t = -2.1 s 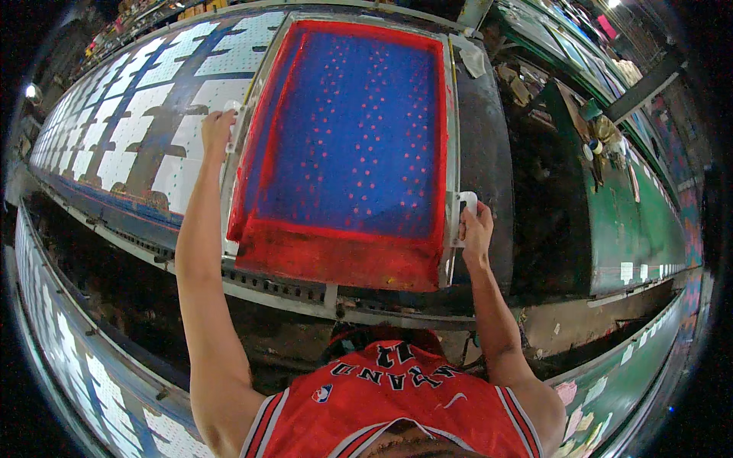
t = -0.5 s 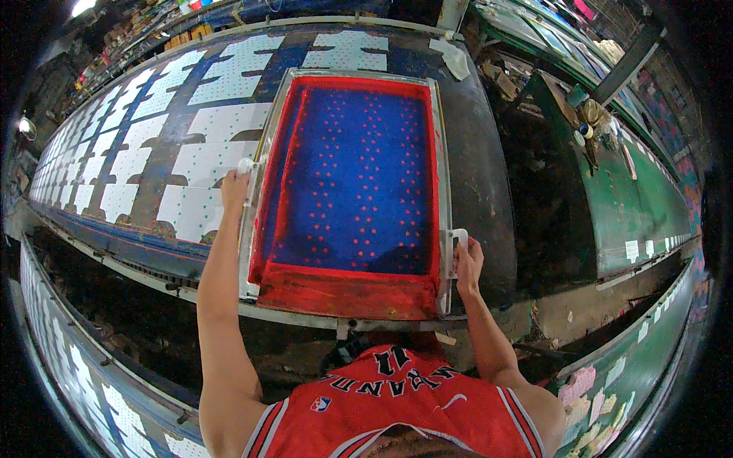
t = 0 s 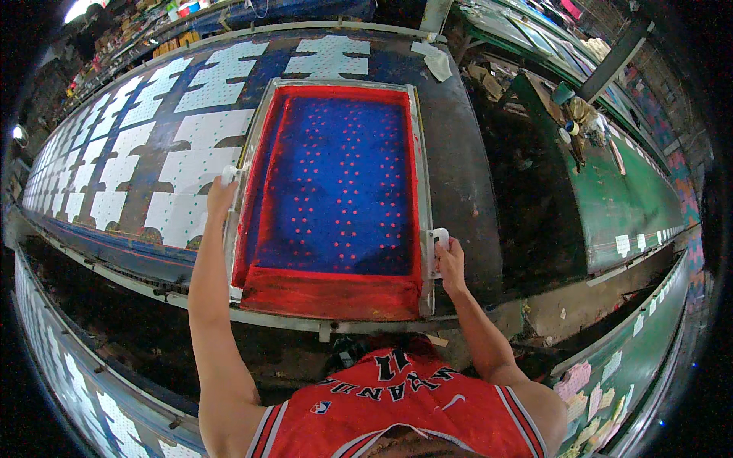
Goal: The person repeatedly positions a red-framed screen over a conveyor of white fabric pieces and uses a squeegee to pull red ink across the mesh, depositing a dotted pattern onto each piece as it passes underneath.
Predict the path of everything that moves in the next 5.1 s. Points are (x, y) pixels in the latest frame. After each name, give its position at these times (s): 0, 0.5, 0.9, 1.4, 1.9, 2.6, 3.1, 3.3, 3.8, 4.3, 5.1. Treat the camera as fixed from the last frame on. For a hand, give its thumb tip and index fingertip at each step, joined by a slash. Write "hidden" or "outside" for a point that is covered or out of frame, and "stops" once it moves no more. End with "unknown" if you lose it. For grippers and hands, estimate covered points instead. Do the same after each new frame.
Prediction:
screen printing frame with blue mesh and red border: (338, 187) (332, 190) (332, 190) (332, 190) (332, 190) (332, 190) (332, 190) (332, 190) (335, 186) (327, 178) (160, 229)
red ink-stained wooden squeegee: (330, 297) (328, 297) (328, 297) (323, 289) (332, 251) (331, 288) (324, 297) (323, 294) (335, 300) (332, 295) (232, 322)
left hand: (235, 182)/(223, 177) (231, 199)/(215, 192) (221, 245)/(211, 237) (215, 237)/(212, 232) (226, 225)/(226, 226) (225, 224)/(225, 225) (221, 232)/(217, 224) (214, 220)/(207, 212) (232, 175)/(232, 183) (215, 157)/(218, 166) (97, 301)/(103, 306)
right hand: (439, 242)/(440, 240) (434, 248)/(432, 240) (421, 261)/(431, 232) (354, 313)/(346, 296) (348, 262)/(360, 252) (342, 296)/(353, 287) (342, 325)/(347, 304) (360, 301)/(365, 281) (446, 238)/(453, 232) (452, 227)/(448, 225) (257, 181)/(255, 173)

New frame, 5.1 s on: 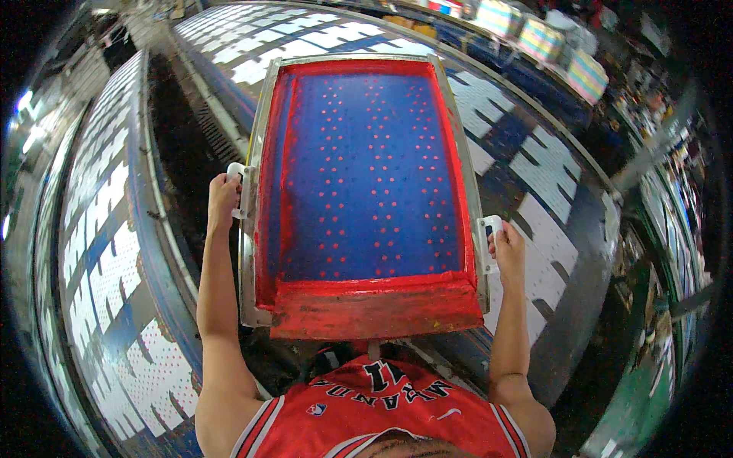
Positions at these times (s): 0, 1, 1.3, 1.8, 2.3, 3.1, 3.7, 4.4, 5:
screen printing frame with blue mesh and red border: (364, 181) (172, 164) (160, 144) (147, 128) (138, 117) (148, 86) (156, 74) (184, 56) (233, 55)
red ink-stained wooden squeegee: (376, 313) (247, 234) (226, 203) (197, 174) (182, 151) (181, 115) (175, 103) (181, 97) (198, 107)
left hand: (238, 175)/(239, 185) (121, 227)/(123, 231) (114, 208)/(116, 212) (106, 185)/(109, 189) (105, 169)/(107, 172) (113, 126)/(114, 130) (124, 107)/(124, 108) (153, 74)/(153, 76) (213, 51)/(211, 53)
right hand: (496, 232)/(494, 223) (261, 117)/(260, 117) (233, 99)/(232, 100) (204, 86)/(204, 88) (187, 78)/(187, 81) (188, 58)/(188, 60) (195, 52)/(196, 53) (219, 48)/(223, 50) (248, 76)/(256, 77)

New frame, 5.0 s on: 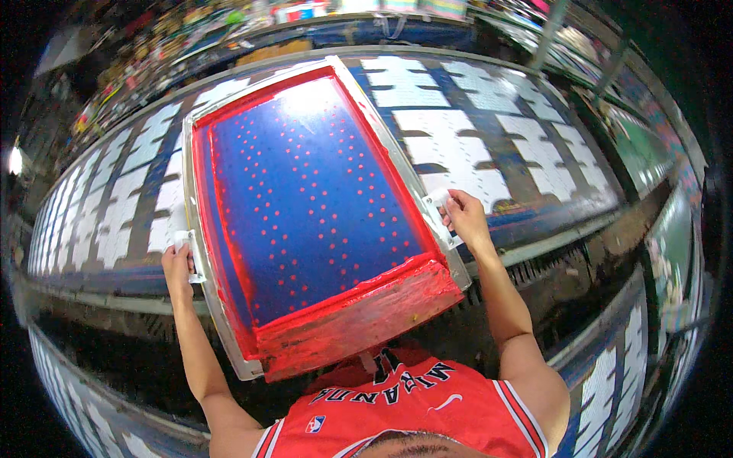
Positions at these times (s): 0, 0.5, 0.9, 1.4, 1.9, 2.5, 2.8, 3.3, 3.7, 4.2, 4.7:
screen printing frame with blue mesh and red border: (309, 203) (446, 194) (499, 185) (524, 169) (550, 169) (592, 175) (593, 173) (585, 150) (580, 151) (577, 157) (580, 159)
red ink-stained wooden squeegee: (364, 325) (435, 317) (479, 293) (517, 266) (553, 255) (595, 246) (597, 235) (598, 205) (595, 203) (590, 212) (592, 212)
left hand: (186, 242)/(186, 249) (310, 159)/(308, 163) (386, 140)/(382, 144) (422, 134)/(420, 138) (465, 136)/(461, 138) (539, 147)/(536, 150) (539, 142)/(537, 146) (545, 132)/(543, 136) (548, 138)/(546, 144) (543, 152)/(541, 158) (547, 154)/(546, 159)
right hand: (447, 200)/(445, 193) (546, 251)/(542, 246) (574, 246)/(571, 243) (587, 221)/(583, 219) (602, 210)/(597, 209) (626, 209)/(622, 207) (626, 199)/(623, 199) (615, 171)/(612, 169) (609, 168)/(606, 167) (603, 177)/(602, 177) (605, 178)/(604, 178)

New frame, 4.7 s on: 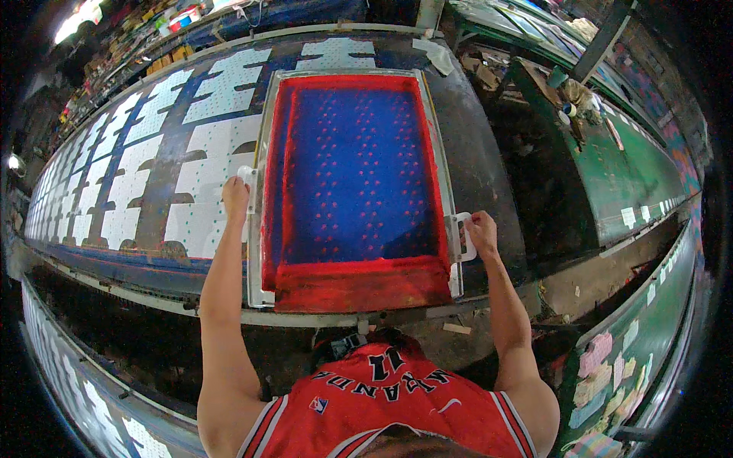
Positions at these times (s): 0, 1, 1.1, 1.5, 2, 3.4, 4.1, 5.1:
red ink-stained wooden squeegee: (363, 287) (369, 285) (369, 285) (370, 285) (372, 271) (375, 193) (362, 105) (367, 128)
left hand: (239, 177)/(245, 182) (248, 179)/(247, 181) (248, 179)/(248, 181) (253, 181)/(255, 165) (258, 179)/(259, 168) (266, 180)/(257, 169) (262, 188)/(254, 180) (265, 184)/(255, 174)
right hand: (467, 221)/(470, 219) (470, 220)/(472, 220) (474, 221)/(480, 215) (393, 313)/(385, 285) (388, 281)/(387, 270) (377, 197)/(378, 187) (361, 106)/(367, 99) (367, 127)/(373, 121)

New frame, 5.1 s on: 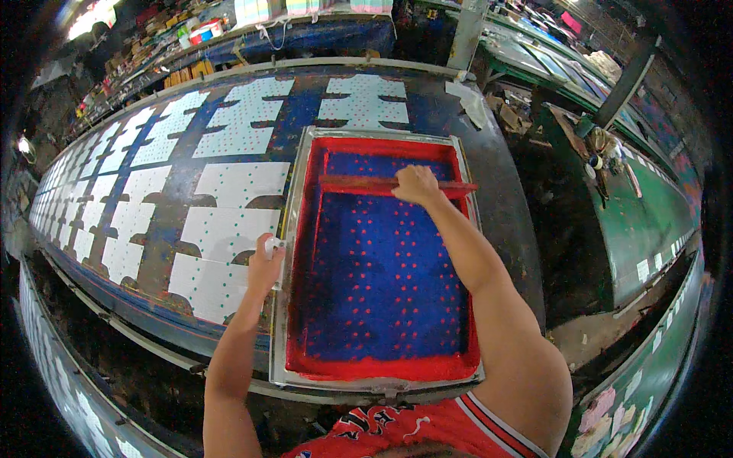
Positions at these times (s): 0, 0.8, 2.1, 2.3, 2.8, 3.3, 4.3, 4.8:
screen printing frame with blue mesh and red border: (380, 250) (387, 256) (390, 259) (390, 259) (346, 241) (206, 224) (213, 243) (214, 245)
red ink-stained wooden squeegee: (395, 187) (394, 343) (387, 367) (387, 367) (362, 368) (217, 335) (221, 347) (222, 347)
left hand: (281, 249)/(269, 235) (287, 243)/(271, 224) (273, 246)/(267, 227) (271, 246)/(268, 226) (225, 229)/(220, 206) (136, 205)/(136, 187) (151, 234)/(149, 219) (153, 235)/(150, 218)
right hand: (397, 191)/(404, 183) (400, 363)/(404, 351) (504, 308)/(506, 309) (501, 306)/(498, 309) (501, 288)/(498, 294) (336, 287)/(343, 289) (313, 321)/(321, 317) (312, 321)/(318, 319)

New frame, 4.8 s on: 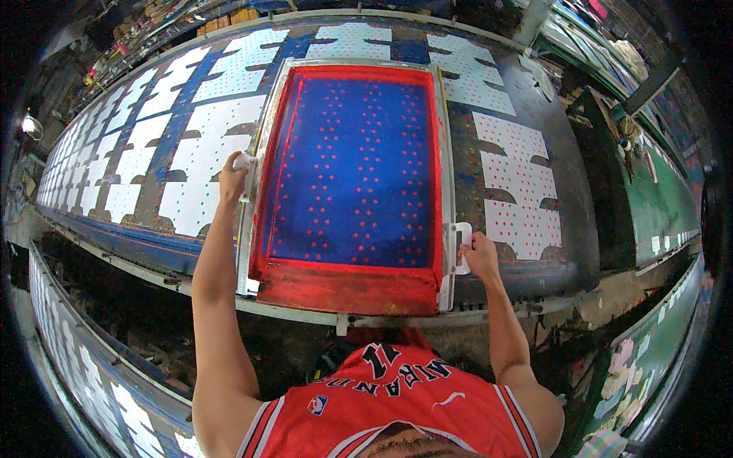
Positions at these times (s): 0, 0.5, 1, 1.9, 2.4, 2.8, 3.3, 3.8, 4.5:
red ink-stained wooden squeegee: (347, 291) (347, 292) (353, 288) (359, 277) (367, 222) (364, 127) (362, 83) (364, 81) (367, 209)
right hand: (463, 246)/(467, 245) (460, 246)/(466, 242) (373, 314)/(364, 292) (361, 292)/(360, 281) (365, 233)/(365, 222) (362, 134)/(369, 126) (360, 87)/(367, 80) (362, 87)/(371, 81) (362, 215)/(367, 208)

